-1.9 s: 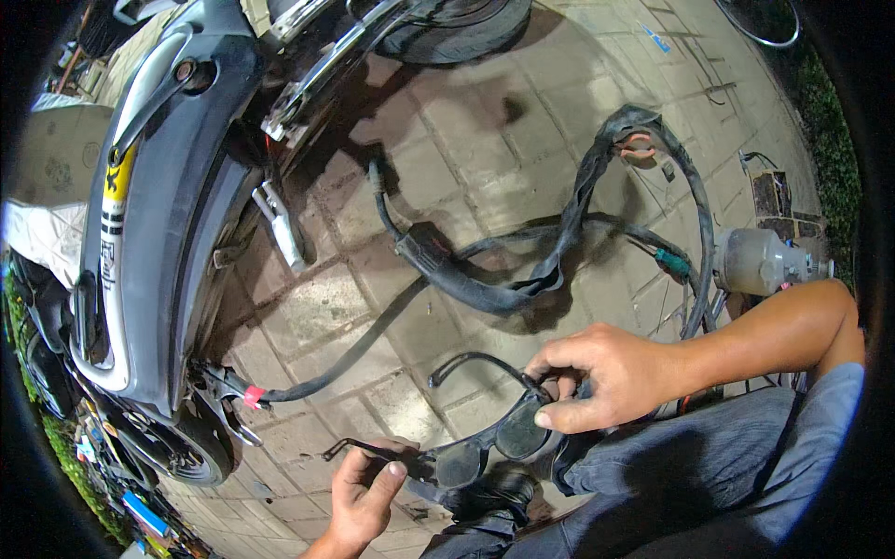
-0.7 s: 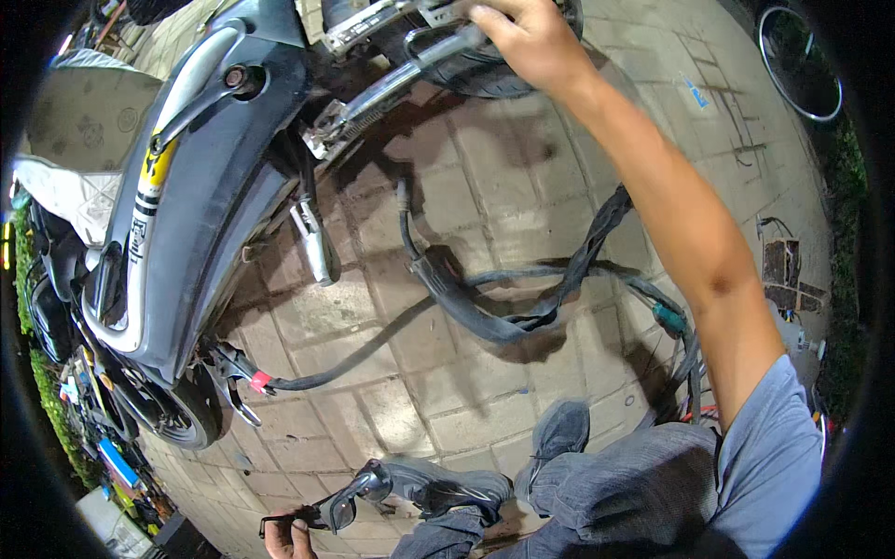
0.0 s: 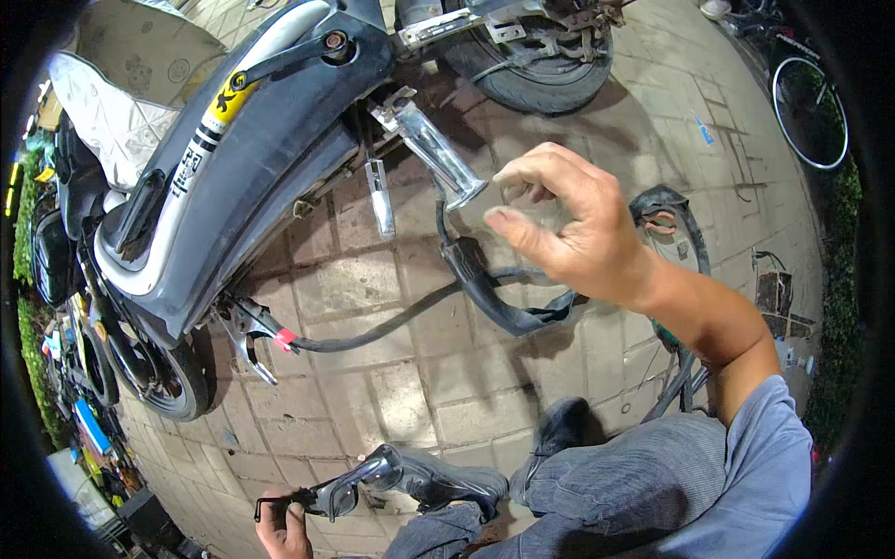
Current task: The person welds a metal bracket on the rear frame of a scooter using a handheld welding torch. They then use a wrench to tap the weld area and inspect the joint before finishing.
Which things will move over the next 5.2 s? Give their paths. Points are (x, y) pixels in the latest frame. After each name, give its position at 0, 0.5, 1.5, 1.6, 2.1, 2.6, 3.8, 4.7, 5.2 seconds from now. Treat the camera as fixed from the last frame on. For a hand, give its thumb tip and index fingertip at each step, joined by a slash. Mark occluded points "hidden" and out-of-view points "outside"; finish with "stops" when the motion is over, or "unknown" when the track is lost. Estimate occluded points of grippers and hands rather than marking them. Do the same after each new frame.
dark welding goggles: (358, 485) (346, 480) (355, 474) (354, 474) (357, 475) (365, 470) (397, 492) (409, 508) (410, 525)
silver adjustable wrench: (376, 184) (376, 184) (366, 200) (362, 203) (395, 274) (481, 324) (471, 403) stops
ground clamp with red band and cable: (262, 333) (262, 333) (262, 333) (262, 333) (262, 333) (262, 333) (262, 333) (265, 326) (321, 394)
left hand: (294, 504)/(293, 494) (291, 498)/(291, 487) (300, 495)/(299, 485) (298, 495)/(299, 484) (297, 495)/(298, 484) (301, 485)/(298, 473) (358, 495)/(349, 482) (368, 509)/(360, 497) (385, 527)/(377, 514)
right hand: (495, 220)/(508, 188) (467, 293)/(473, 280) (352, 194)/(355, 225) (348, 193)/(352, 221) (396, 332)/(413, 347) (518, 398)/(518, 401) (313, 388)/(339, 324) (290, 365)/(314, 360) (368, 429)/(368, 384)

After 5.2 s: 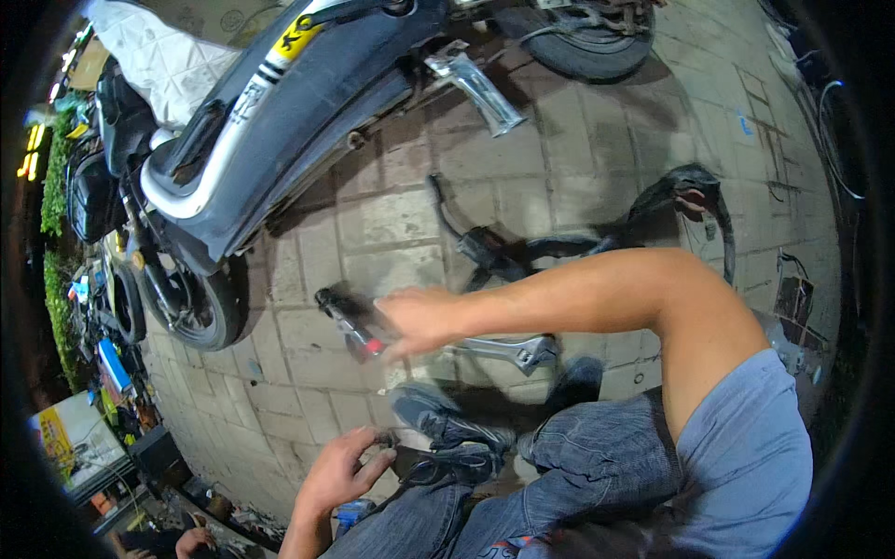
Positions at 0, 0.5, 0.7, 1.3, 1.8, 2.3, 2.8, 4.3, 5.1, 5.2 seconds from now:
dark welding goggles: (417, 458) (422, 455) (428, 448) (412, 410) outside hidden hidden hidden hidden hidden
ground clamp with red band and cable: (350, 323) (346, 327) (346, 327) (346, 327) (575, 421) (810, 447) hidden hidden hidden hidden
welding torch with black wrapped hose: (489, 252) (461, 259) (393, 283) (398, 287) (484, 382) hidden hidden outside stops
left hand: (392, 457)/(387, 444) (378, 440)/(377, 428) (383, 426)/(382, 420) (367, 385)/(370, 376) unknown
right hand: (390, 358)/(396, 317) (520, 293)/(526, 288) (464, 335)/(458, 289) (552, 267)/(548, 259) (590, 449)/(586, 447) unknown

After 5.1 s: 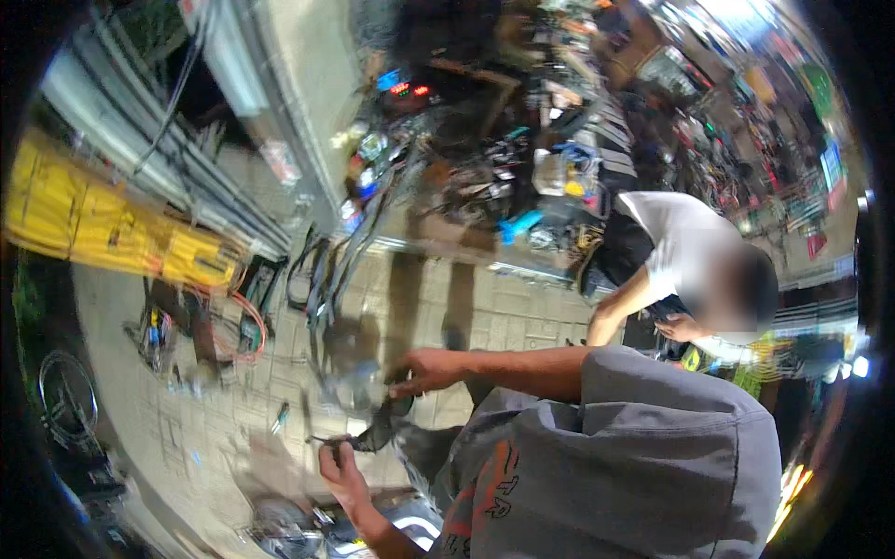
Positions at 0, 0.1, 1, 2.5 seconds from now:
dark welding goggles: (380, 423) (421, 393) (603, 114) hidden
left hand: (342, 445)/(342, 442) (378, 413)/(376, 409) (512, 178)/(501, 167) (458, 153)/(458, 160)
right hand: (396, 395)/(392, 385) (433, 364)/(429, 364) (582, 128)/(596, 119) (544, 164)/(555, 158)

